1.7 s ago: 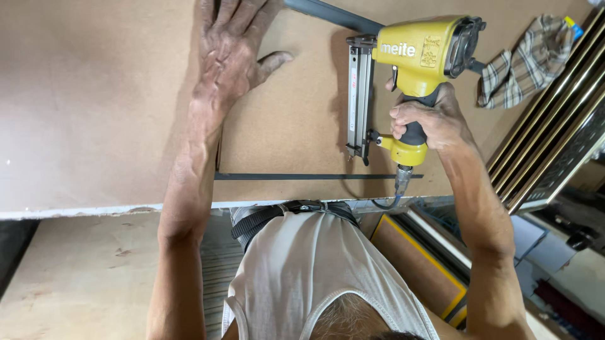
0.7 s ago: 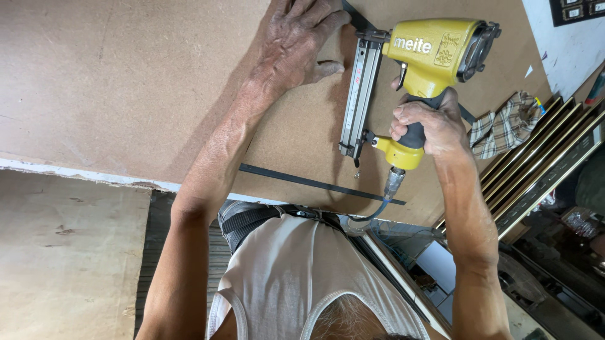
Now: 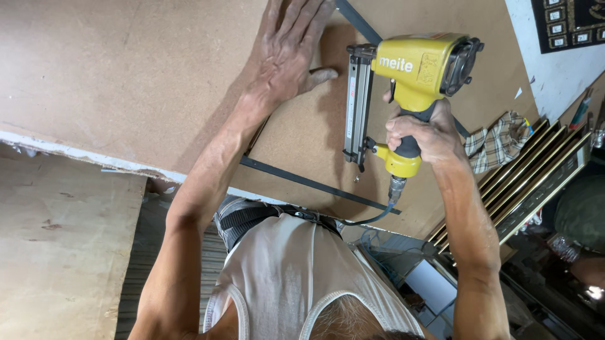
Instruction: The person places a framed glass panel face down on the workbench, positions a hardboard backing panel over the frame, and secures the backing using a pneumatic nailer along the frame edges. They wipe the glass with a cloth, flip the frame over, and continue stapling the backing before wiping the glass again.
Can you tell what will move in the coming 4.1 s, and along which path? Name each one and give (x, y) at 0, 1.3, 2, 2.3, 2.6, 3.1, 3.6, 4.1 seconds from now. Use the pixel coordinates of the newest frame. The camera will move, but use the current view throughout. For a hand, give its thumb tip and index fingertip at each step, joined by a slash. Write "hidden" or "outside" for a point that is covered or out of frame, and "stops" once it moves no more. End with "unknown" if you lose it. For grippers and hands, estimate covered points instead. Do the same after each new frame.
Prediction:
yellow pneumatic nailer: (408, 94) (345, 148) (339, 154) (344, 195) (339, 195) (337, 198) (361, 222) (352, 233)
left hand: (339, 79)/(328, 9) (277, 142)/(263, 116) (279, 139)/(268, 112) (269, 158)/(281, 138) (269, 155)/(281, 139) (269, 153)/(279, 138) (294, 174)/(312, 138) (319, 188)/(366, 161)
right hand: (390, 128)/(388, 100) (336, 180)/(331, 151) (329, 186)/(325, 159) (336, 221)/(333, 198) (328, 222)/(327, 201) (324, 224)/(324, 200) (351, 243)/(353, 234) (348, 255)/(349, 247)

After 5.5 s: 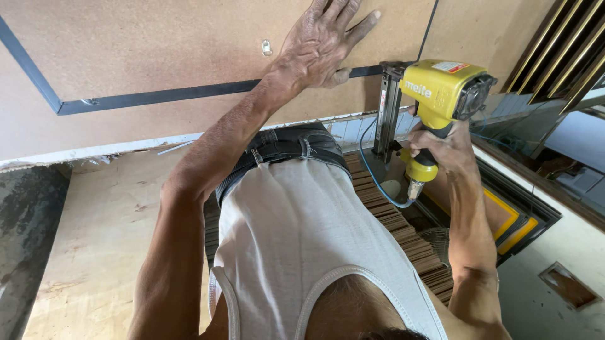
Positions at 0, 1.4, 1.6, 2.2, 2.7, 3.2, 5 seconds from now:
yellow pneumatic nailer: (430, 111) (495, 10) stops
framed calligraphy picture with hardboard backing: (222, 33) outside outside (357, 67) outside outside hidden
left hand: (344, 73)/(370, 11) outside outside (181, 146)/(191, 108) outside outside unknown
right hand: (411, 139)/(414, 113) (407, 3)/outside outside (475, 123)/(471, 118) (471, 165)/(470, 164) outside outside

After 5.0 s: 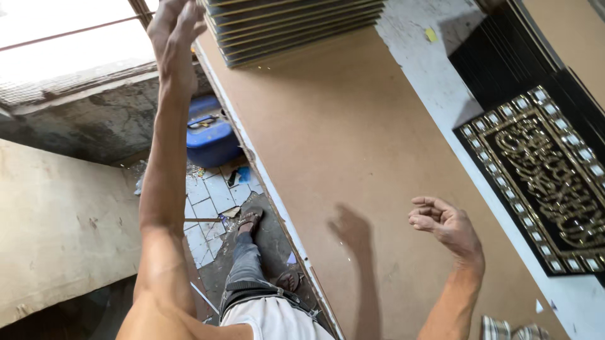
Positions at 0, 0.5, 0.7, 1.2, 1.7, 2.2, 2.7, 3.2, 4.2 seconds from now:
black frame with glass and white mat: hidden hidden hidden outside (368, 214) (382, 238) (395, 243) (395, 232) (395, 232)
plaid cloth: (510, 331) (510, 331) (510, 331) (510, 331) (510, 331) (510, 331) (468, 333) (392, 293) (365, 286)
right hand: (417, 218)/(416, 201) outside unknown

